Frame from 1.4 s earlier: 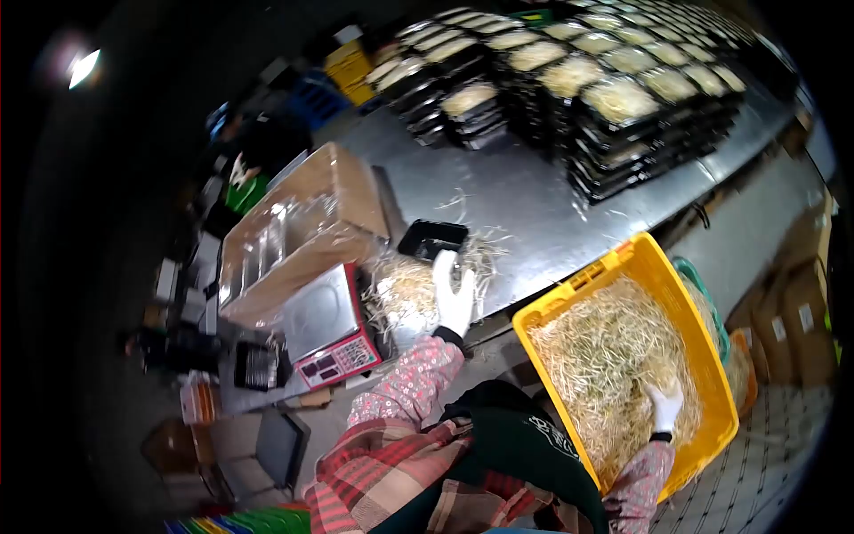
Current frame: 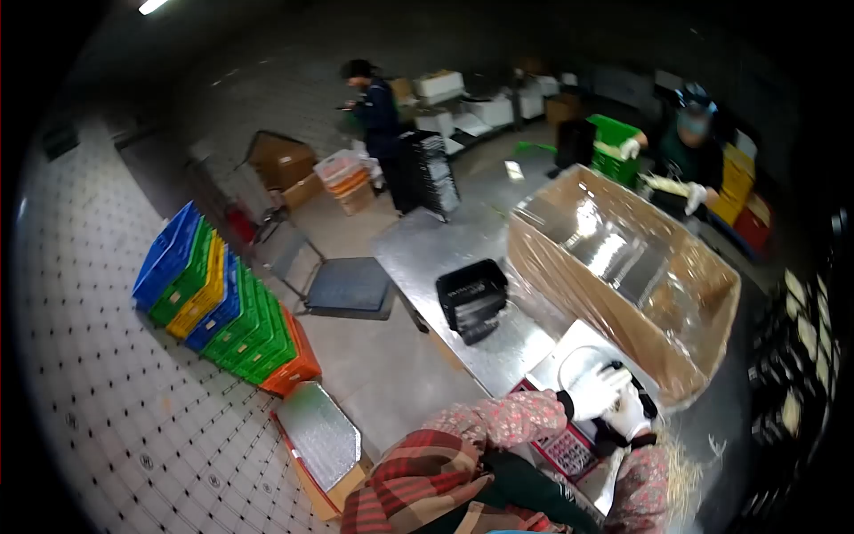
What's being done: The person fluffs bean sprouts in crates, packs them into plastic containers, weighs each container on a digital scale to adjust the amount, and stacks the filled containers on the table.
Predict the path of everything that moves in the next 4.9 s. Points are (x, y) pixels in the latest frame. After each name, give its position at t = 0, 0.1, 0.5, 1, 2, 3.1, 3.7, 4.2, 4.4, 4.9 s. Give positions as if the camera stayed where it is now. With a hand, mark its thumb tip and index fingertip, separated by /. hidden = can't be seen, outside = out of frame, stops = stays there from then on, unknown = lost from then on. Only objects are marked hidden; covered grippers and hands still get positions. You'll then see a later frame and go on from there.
black plastic tray: (622, 406) (625, 404) (622, 401) (642, 394) (633, 392) stops
handful of bean sprouts: (678, 481) (678, 481) (678, 481) (678, 481) (674, 475) (674, 479) (669, 470) (660, 458) (671, 457) (648, 387)
left hand: (620, 399)/(629, 384) (625, 388)/(630, 379) (628, 422)/(643, 393) (646, 428)/(672, 398) (642, 455)/(648, 446) (655, 465)/(657, 460) (636, 468)/(654, 449) (623, 492)/(635, 482) (630, 449)/(642, 438) (620, 362)/(627, 346)
right hand: (599, 409)/(613, 381) (611, 416)/(623, 386) (648, 409)/(673, 390) (631, 458)/(666, 435) (677, 495)/(690, 482) (674, 495)/(676, 489) (665, 485)/(690, 462) (658, 476)/(675, 460) (665, 473)/(681, 457) (651, 407)/(669, 371)

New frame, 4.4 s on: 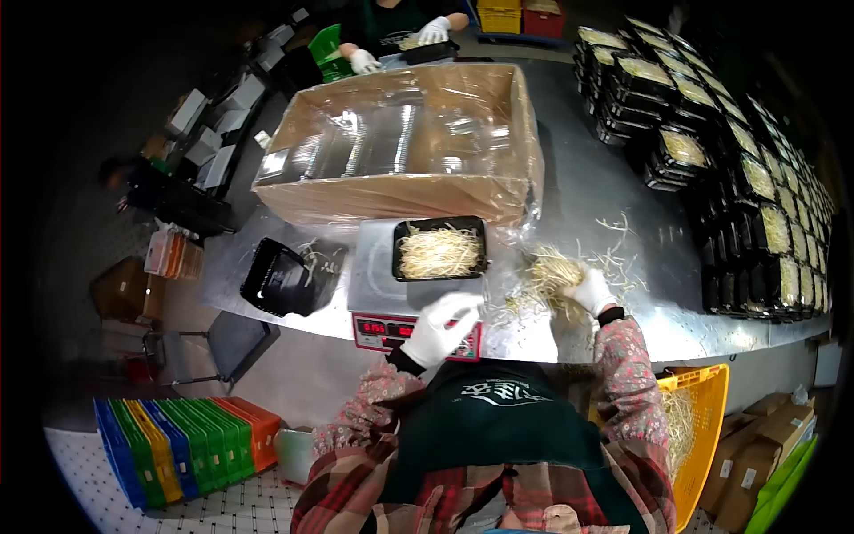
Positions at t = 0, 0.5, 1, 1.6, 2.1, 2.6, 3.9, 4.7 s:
handful of bean sprouts: (555, 275) (433, 245) (438, 260) (442, 258) (452, 255) stops
left hand: (469, 314)/(474, 294) (401, 238)/(401, 217) (430, 256)/(427, 235) (409, 248)/(402, 222) (433, 255)/(429, 233) (441, 256)/(439, 229) (427, 259)/(423, 235) (436, 248)/(437, 226)
right hand: (566, 292)/(573, 265) (464, 256)/(453, 210) (437, 281)/(433, 233) (483, 261)/(462, 216) (479, 273)/(472, 218) (505, 251)/(508, 247) (461, 277)/(464, 228) (553, 244)/(560, 242)

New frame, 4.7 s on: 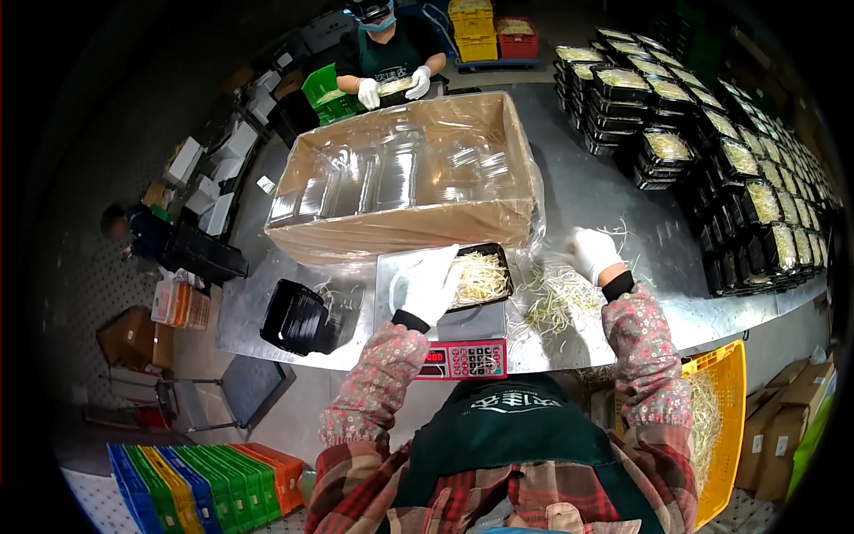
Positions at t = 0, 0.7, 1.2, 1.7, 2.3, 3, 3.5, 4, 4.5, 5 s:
black plastic tray: (468, 276) (468, 276) (468, 276) (468, 276) (463, 278) (464, 280) (458, 278) (479, 288) (675, 136) (675, 133)
clear plastic lid: hidden (466, 173) (470, 180) (433, 234) (461, 274) (463, 278) (457, 277) (480, 286) (675, 134) (676, 131)
handful of bean sprouts: (476, 276) (476, 276) (476, 276) (476, 276) (465, 278) (466, 281) (459, 280) (479, 290) (675, 135) (675, 132)
left hand: (457, 271)/(455, 251) (469, 271)/(462, 248) (342, 273)/(352, 261) (392, 269)/(391, 256) (423, 263)/(422, 262) (426, 309)/(425, 304) (440, 309)/(452, 317) (462, 306)/(470, 318) (429, 278)/(435, 280) (401, 288)/(387, 284)
right hand: (563, 254)/(570, 251) (476, 191)/(475, 181) (493, 165)/(491, 163) (468, 230)/(453, 190) (487, 244)/(489, 240) (503, 288)/(512, 285) (474, 252)/(487, 249) (491, 268)/(490, 264) (682, 146)/(685, 149) (675, 168)/(683, 166)

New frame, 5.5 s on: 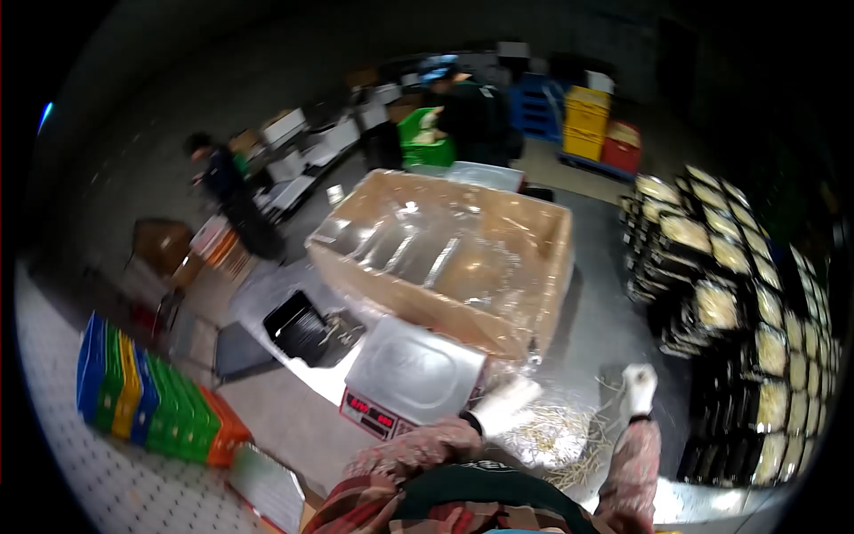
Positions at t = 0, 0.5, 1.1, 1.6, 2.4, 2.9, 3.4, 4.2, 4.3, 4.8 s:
black plastic tray: (295, 324) (291, 319) (346, 276) (558, 417) stops
left hand: (525, 415)/(534, 393) (304, 329)/(283, 319) (336, 312)/(329, 314) (527, 439)/(550, 432) outside outside outside outside outside outside
right hand: (627, 373)/(629, 375) (575, 428)/(585, 414) (499, 450)/(509, 444) outside outside outside outside outside outside outside

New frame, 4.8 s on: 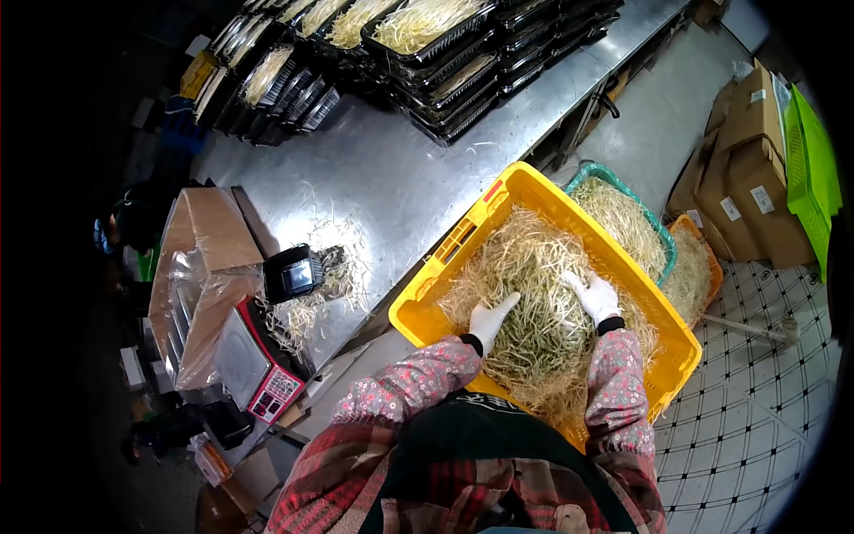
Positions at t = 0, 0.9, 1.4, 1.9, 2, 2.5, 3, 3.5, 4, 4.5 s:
large clump of bean sprouts: (542, 310) (602, 343) (599, 351) (545, 352) (561, 349) (586, 353) (588, 350) (570, 340) (610, 366) (587, 358)
left hand: (515, 293)/(490, 301) (565, 314)/(568, 313) (560, 315)/(575, 329) (516, 300)/(539, 327) (521, 299)/(533, 319) (573, 341)/(576, 346) (550, 329)/(542, 314) (514, 290)/(510, 288) (591, 361)/(569, 345) (536, 331)/(522, 315)
right hand: (564, 273)/(588, 275) (632, 339)/(657, 320) (589, 363)/(644, 343) (577, 365)/(597, 336) (632, 341)/(648, 334) (639, 363)/(639, 353) (662, 361)/(665, 354) (626, 346)/(661, 337) (605, 393)/(652, 369) (589, 377)/(630, 362)

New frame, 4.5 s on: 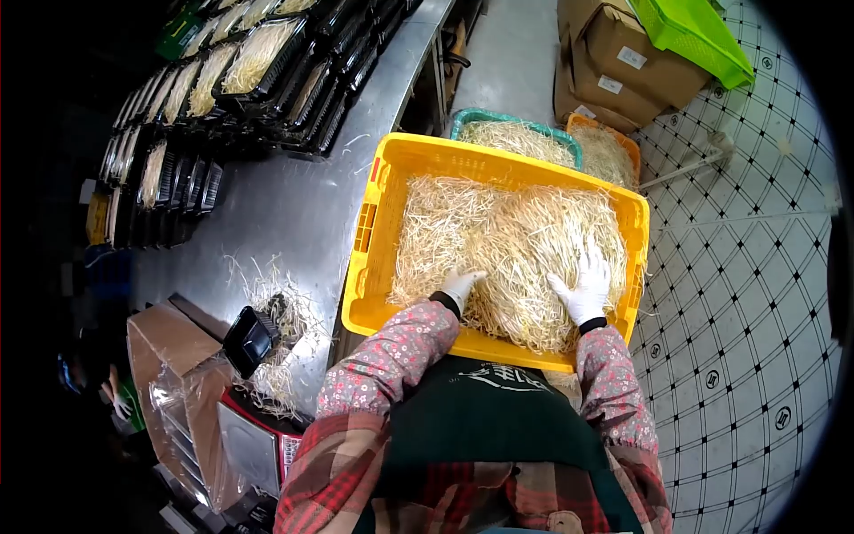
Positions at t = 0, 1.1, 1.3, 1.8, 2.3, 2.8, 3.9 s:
large clump of bean sprouts: (544, 267) (555, 260) (569, 261) (577, 257) (589, 257) stops
left hand: (483, 271)/(466, 266) (532, 249)/(529, 254) (560, 256)/(557, 254) (484, 253)/(480, 246) (415, 263)/(393, 259) (440, 251)/(440, 258) (412, 255)/(407, 240)
right hand: (554, 278)/(582, 242) (568, 271)/(591, 237) (604, 272)/(625, 232) (602, 269)/(624, 240) (500, 255)/(522, 224) (460, 253)/(459, 245) (497, 245)/(528, 225)

